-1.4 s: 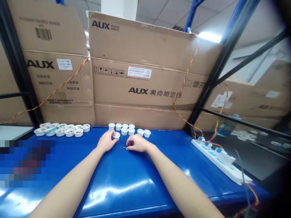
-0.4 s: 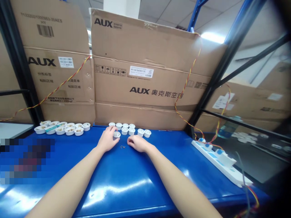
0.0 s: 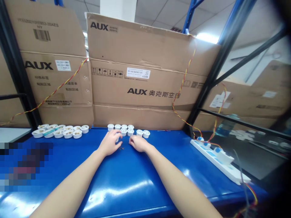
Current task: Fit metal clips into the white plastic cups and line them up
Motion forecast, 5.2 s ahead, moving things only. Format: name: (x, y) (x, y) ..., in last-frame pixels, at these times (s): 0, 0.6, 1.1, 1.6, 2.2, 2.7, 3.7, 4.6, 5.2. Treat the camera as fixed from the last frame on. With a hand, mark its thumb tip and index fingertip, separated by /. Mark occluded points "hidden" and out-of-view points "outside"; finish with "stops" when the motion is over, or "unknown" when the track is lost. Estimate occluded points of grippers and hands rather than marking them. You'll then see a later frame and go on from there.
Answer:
white plastic cup: (117, 139) hidden hidden (115, 136) (114, 137) (120, 138) (120, 138) (122, 139) (123, 137)
small metal clip: (129, 142) (124, 140) (124, 139) (126, 137) (125, 138) (125, 136) stops
left hand: (121, 142)/(122, 140) (122, 142)/(123, 142) (122, 141)/(123, 141) (117, 138)/(118, 136) (117, 140)/(117, 133) (120, 142)/(123, 133) (121, 141)/(123, 134) (124, 143)/(125, 134) (122, 142)/(124, 132)
right hand: (130, 142)/(131, 144) (124, 141)/(124, 144) (123, 139)/(123, 141) (125, 138)/(126, 141) (125, 137)/(126, 142) (125, 137)/(125, 140) (124, 137)/(123, 138) (124, 135)/(127, 135) (120, 143)/(122, 133)

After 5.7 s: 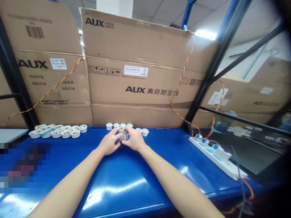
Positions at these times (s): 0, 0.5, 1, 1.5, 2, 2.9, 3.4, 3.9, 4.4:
white plastic cup: (124, 136) (129, 139) (138, 132) (144, 135) (150, 138) stops
white plastic cup: (129, 131) (129, 131) (129, 131) (129, 131) (131, 133) (118, 138) stops
left hand: (119, 141)/(125, 137) (117, 139)/(121, 134) (117, 140)/(121, 136) (118, 142)/(121, 138) (118, 142)/(121, 140) (118, 139)/(119, 139) (118, 139)/(119, 138) stops
right hand: (122, 140)/(124, 132) (127, 139)/(130, 135) (133, 135)/(137, 126) (145, 135)/(147, 130) (133, 136)/(133, 132) (125, 146)/(122, 146) (125, 144)/(124, 145) (127, 142)/(126, 143) (126, 143)/(126, 143)

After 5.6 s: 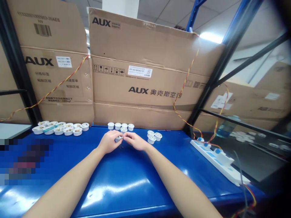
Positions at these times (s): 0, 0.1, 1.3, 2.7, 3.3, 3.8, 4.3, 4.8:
white plastic cup: (118, 139) (118, 139) (119, 136) (138, 136) (145, 136) stops
white plastic cup: (124, 130) (124, 130) (124, 130) (124, 130) (123, 132) (116, 135) stops
left hand: (122, 139)/(123, 138) (122, 139)/(124, 138) (121, 140)/(121, 133) (120, 137)/(121, 130) (117, 137)/(120, 130) (117, 139)/(120, 134) stops
right hand: (124, 137)/(124, 141) (123, 138)/(124, 141) (125, 135)/(125, 136) (134, 137)/(138, 133) (123, 140)/(122, 131) (124, 145)/(121, 145) (120, 144)/(121, 145) (122, 144)/(121, 145)

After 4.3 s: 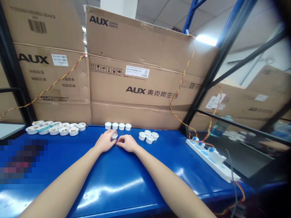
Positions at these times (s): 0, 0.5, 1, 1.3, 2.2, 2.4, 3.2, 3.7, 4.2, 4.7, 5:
small metal clip: (117, 144) (118, 144) (119, 144) (119, 144) (119, 142) (119, 142) (120, 136) (120, 136) (123, 135) (123, 137) (120, 134)
right hand: (117, 144)/(118, 145) (119, 144)/(118, 144) (120, 143)/(119, 143) (120, 143)/(119, 143) (120, 143)/(119, 143) (120, 143)/(119, 143) (120, 137)/(120, 140) (120, 137)/(120, 138) (123, 134)/(123, 136) (123, 137)/(122, 139) (121, 135)/(120, 136)

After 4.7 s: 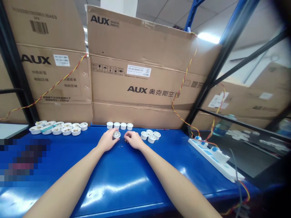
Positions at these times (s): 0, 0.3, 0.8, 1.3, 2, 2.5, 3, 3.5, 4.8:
white plastic cup: (117, 135) (118, 134) (120, 136) (120, 136) (122, 136) (129, 132) (138, 134) hidden (143, 135)
white plastic cup: (130, 126) (130, 126) (130, 126) (130, 126) (130, 126) (130, 126) (130, 126) (129, 126) (116, 135)
small metal clip: (125, 136) (122, 134) (121, 134) (121, 136) (121, 136) (129, 132) hidden hidden hidden
right hand: (125, 137)/(124, 138) (123, 134)/(122, 135) (123, 135)/(122, 136) (122, 136)/(124, 134) (121, 137)/(123, 133) (126, 135)/(129, 128) (136, 133)/(139, 131) (131, 132)/(130, 124) (126, 143)/(125, 143)

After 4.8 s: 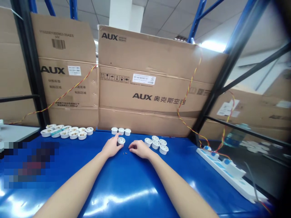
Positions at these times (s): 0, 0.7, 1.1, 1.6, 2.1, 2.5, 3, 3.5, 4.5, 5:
small metal clip: (129, 150) (130, 148) (129, 139) (126, 140) stops
left hand: (122, 145)/(122, 135) (121, 146)/(124, 138) (126, 143)/(127, 138) (127, 142)/(126, 143) (126, 142)/(126, 143) (123, 146)/(123, 138) (122, 148)/(128, 140) stops
right hand: (131, 150)/(129, 149) (131, 149)/(130, 149) (129, 138)/(129, 142) (126, 139)/(127, 143) (127, 140)/(127, 143) stops

